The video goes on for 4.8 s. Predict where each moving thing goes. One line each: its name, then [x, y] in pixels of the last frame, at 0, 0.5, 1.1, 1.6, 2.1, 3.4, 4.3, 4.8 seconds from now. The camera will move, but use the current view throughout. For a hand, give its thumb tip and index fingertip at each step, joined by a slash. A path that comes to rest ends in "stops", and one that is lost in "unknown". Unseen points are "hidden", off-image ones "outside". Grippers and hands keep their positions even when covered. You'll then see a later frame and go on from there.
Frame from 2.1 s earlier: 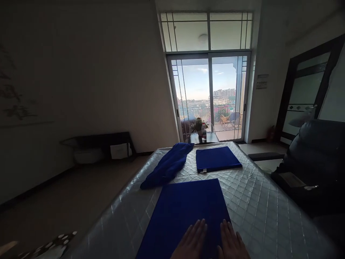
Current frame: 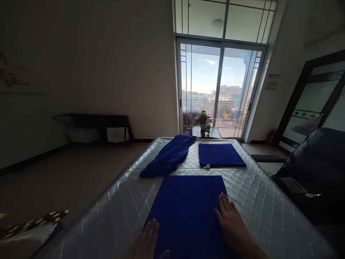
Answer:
right hand: [217, 210]/[219, 197] [220, 211]/[220, 197] [220, 210]/[221, 197] [218, 210]/[219, 197] [214, 194]/[218, 184] [217, 194]/[219, 184] [212, 188]/[216, 179] [213, 186]/[216, 177]

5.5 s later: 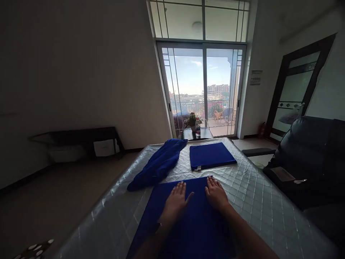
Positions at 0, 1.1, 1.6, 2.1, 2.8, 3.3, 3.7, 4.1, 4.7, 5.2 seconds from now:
left hand: [192, 194]/[186, 185] [167, 194]/[159, 186] [166, 196]/[159, 187] [165, 195]/[158, 188] [166, 196]/[158, 188] [197, 201]/[193, 189] [193, 201]/[190, 190] [165, 209]/[165, 197] [166, 211]/[162, 199] [166, 213]/[162, 199]
right hand: [206, 188]/[208, 178] [205, 188]/[207, 178] [205, 188]/[207, 179] [204, 191]/[207, 181] [206, 199]/[209, 188] [208, 200]/[210, 188] [209, 199]/[211, 188] [209, 200]/[210, 188] [207, 198]/[209, 188] [204, 193]/[206, 183]

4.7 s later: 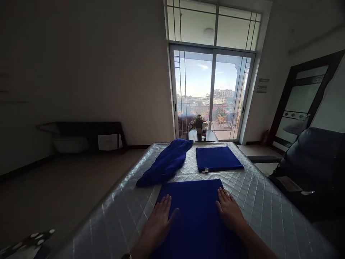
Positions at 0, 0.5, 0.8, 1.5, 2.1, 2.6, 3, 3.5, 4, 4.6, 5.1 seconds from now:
left hand: [177, 211]/[171, 198] [177, 212]/[172, 198] [177, 212]/[171, 198] [178, 209]/[175, 197] [222, 191]/[218, 183] [180, 196]/[182, 186] [178, 194]/[172, 185] [178, 194]/[171, 186] unknown
right hand: [217, 201]/[218, 191] [214, 196]/[215, 186] [212, 190]/[215, 180] [215, 189]/[217, 180] [215, 192]/[216, 181] [216, 189]/[216, 181] [214, 189]/[215, 181] [214, 189]/[215, 180] [215, 203]/[217, 192] stops

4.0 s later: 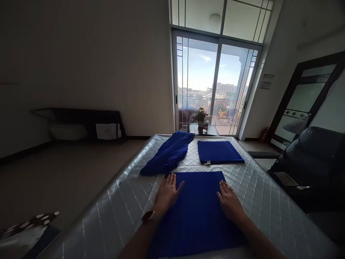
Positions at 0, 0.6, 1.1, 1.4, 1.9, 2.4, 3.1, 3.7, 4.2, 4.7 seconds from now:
right hand: [218, 193]/[220, 183] [219, 193]/[220, 183] [220, 194]/[220, 183] [220, 194]/[220, 183] [221, 204]/[220, 190] [224, 224]/[224, 207] [225, 225]/[224, 207] [226, 225]/[223, 207] [221, 206]/[220, 193] [218, 196]/[220, 186]

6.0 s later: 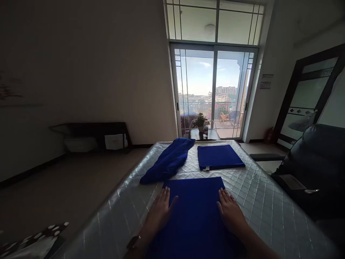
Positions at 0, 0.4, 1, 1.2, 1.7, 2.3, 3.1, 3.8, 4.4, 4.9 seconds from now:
left hand: [176, 199]/[168, 189] [176, 200]/[168, 189] [176, 200]/[169, 189] [176, 199]/[168, 189] [177, 197]/[170, 189] [217, 193]/[214, 183] [176, 196]/[169, 187] [177, 197]/[168, 187] [177, 196]/[168, 187] [220, 200]/[216, 187]
right hand: [218, 202]/[219, 192] [217, 202]/[218, 191] [212, 187]/[214, 178] [213, 187]/[215, 178] [215, 190]/[217, 181] [217, 191]/[216, 181] [215, 190]/[216, 181] [213, 196]/[216, 186] [215, 198]/[217, 187] [217, 200]/[216, 188]

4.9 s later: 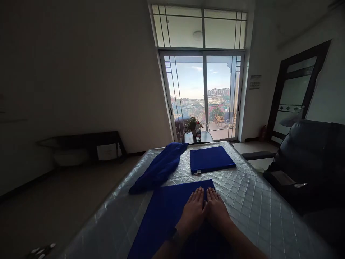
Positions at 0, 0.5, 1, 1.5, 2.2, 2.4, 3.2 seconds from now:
left hand: [208, 203]/[205, 190] [174, 208]/[170, 197] [165, 210]/[158, 200] [163, 211]/[159, 200] [165, 211]/[158, 201] [164, 210]/[158, 199] [187, 196]/[184, 188]
right hand: [206, 203]/[206, 191] [205, 201]/[207, 190] [204, 201]/[206, 190] [204, 195]/[204, 187] [204, 191]/[205, 180] stops

